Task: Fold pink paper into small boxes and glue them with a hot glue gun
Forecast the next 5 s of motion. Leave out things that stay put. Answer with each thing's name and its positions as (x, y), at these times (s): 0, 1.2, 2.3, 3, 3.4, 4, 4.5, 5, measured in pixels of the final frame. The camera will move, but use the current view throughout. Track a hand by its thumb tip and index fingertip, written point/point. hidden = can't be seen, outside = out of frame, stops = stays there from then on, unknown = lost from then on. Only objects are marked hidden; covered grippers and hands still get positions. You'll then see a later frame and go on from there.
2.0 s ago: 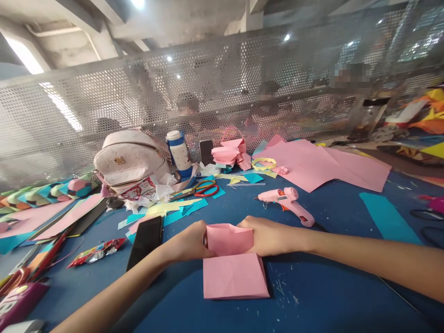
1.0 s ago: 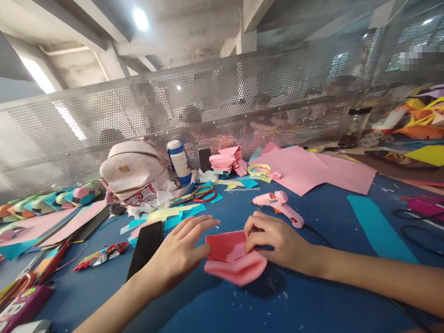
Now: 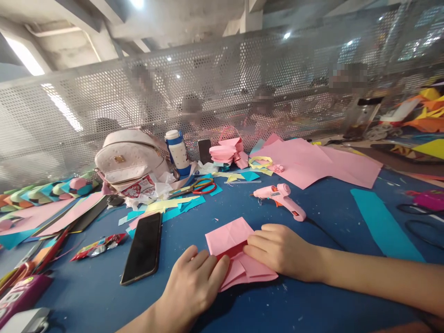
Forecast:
pink folded paper box: (237, 253) (225, 243) (227, 247) (235, 240) (237, 246) (231, 241) (233, 241) (229, 237)
left hand: (218, 261)/(225, 258) (211, 264)/(221, 253) (214, 272)/(219, 260) (214, 255)/(218, 229) (216, 255)/(219, 236) (215, 274)/(229, 264) (225, 265)/(224, 260) (215, 248)/(220, 248)
right hand: (253, 246)/(255, 255) (248, 253)/(244, 253) unknown

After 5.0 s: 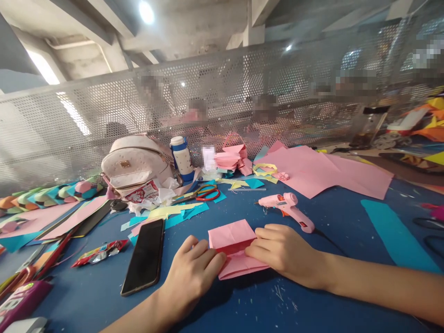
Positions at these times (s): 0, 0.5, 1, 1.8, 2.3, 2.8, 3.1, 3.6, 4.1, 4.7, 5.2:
pink folded paper box: (234, 249) (232, 252) (233, 261) (236, 269) (235, 269) (235, 264) (234, 263) (234, 266) (243, 281) (240, 268) (239, 275)
left hand: (220, 261)/(224, 260) (218, 268)/(224, 262) (220, 278)/(227, 266) (224, 284)/(228, 274) (222, 279)/(225, 278) (217, 277)/(223, 276) (217, 277)/(223, 275) (218, 281)/(224, 278) (228, 295)/(239, 269) (222, 285)/(234, 247) (222, 270)/(225, 273)
right hand: (256, 246)/(252, 257) (253, 248)/(246, 255) (252, 256)/(245, 261) (252, 266)/(250, 271) (253, 264)/(252, 270) (253, 260)/(250, 267) (252, 260)/(249, 266) (251, 259)/(253, 267) (254, 262)/(261, 271) (255, 261)/(259, 268) (251, 263)/(250, 267)

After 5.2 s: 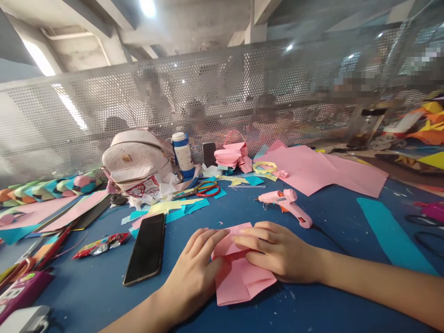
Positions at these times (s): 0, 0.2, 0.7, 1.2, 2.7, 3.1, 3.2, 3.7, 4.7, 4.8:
pink folded paper box: (240, 265) (239, 257) (239, 256) (237, 254) (270, 267) (256, 253) (252, 254) (251, 277) (252, 285) (251, 285)
left hand: (224, 261)/(227, 264) (225, 258)/(225, 262) (224, 257)/(222, 262) (225, 255)/(223, 261) (239, 250)/(242, 228) (245, 250)/(241, 251) (243, 251)/(240, 249) (237, 271)/(237, 259) (225, 262)/(240, 255) (224, 264)/(240, 255)
right hand: (252, 254)/(251, 259) (248, 249)/(243, 252) (251, 249)/(241, 249) (249, 248)/(240, 247) (310, 259)/(280, 234) (272, 248)/(296, 255) (267, 250)/(289, 245) (266, 265)/(271, 256) (248, 260)/(245, 267) (248, 259)/(246, 268)

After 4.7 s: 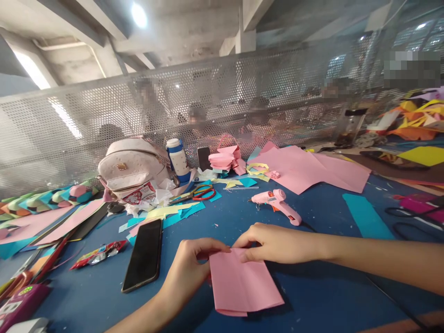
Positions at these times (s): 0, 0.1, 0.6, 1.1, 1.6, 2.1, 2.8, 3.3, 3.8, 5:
pink folded paper box: (243, 281) (243, 281) (237, 275) (237, 280) (240, 279) (246, 255) (225, 251) (232, 277) (228, 259) (220, 281)
left hand: (219, 262)/(232, 254) (218, 263)/(233, 254) (217, 262)/(233, 253) (229, 257)/(211, 266) (230, 255)/(204, 260) (223, 258)/(231, 232) (217, 244)/(223, 250) (231, 256)/(232, 250) (215, 242)/(219, 217) (208, 230)/(222, 237)
right hand: (239, 258)/(237, 265) (239, 257)/(238, 265) (240, 253)/(249, 265) unknown

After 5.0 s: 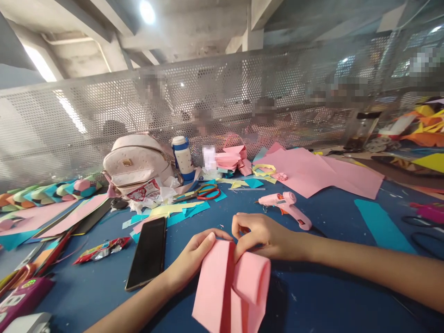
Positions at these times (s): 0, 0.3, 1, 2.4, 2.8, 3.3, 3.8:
pink folded paper box: (230, 287) (230, 250) (236, 247) (238, 250) (235, 248) (238, 262) (238, 264)
left hand: (217, 231)/(231, 240) (207, 225)/(215, 214) (224, 262)/(235, 252) (222, 263)/(225, 257) (220, 263)/(225, 257) (219, 261)/(221, 268) (226, 277)/(231, 271)
right hand: (240, 256)/(235, 260) (247, 244)/(246, 248) (256, 240)/(250, 241) (257, 247)/(256, 255) (252, 248)/(245, 250) (256, 251)/(261, 264) (264, 264)/(256, 267)

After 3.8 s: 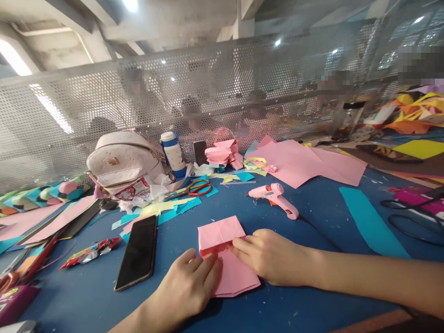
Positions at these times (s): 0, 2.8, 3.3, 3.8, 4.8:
pink folded paper box: (227, 255) (213, 224) (213, 226) (214, 220) (214, 263)
left hand: (214, 269)/(220, 263) (200, 217)/(209, 216) (200, 218)/(209, 215) (213, 214)/(212, 214) (212, 228)/(216, 233)

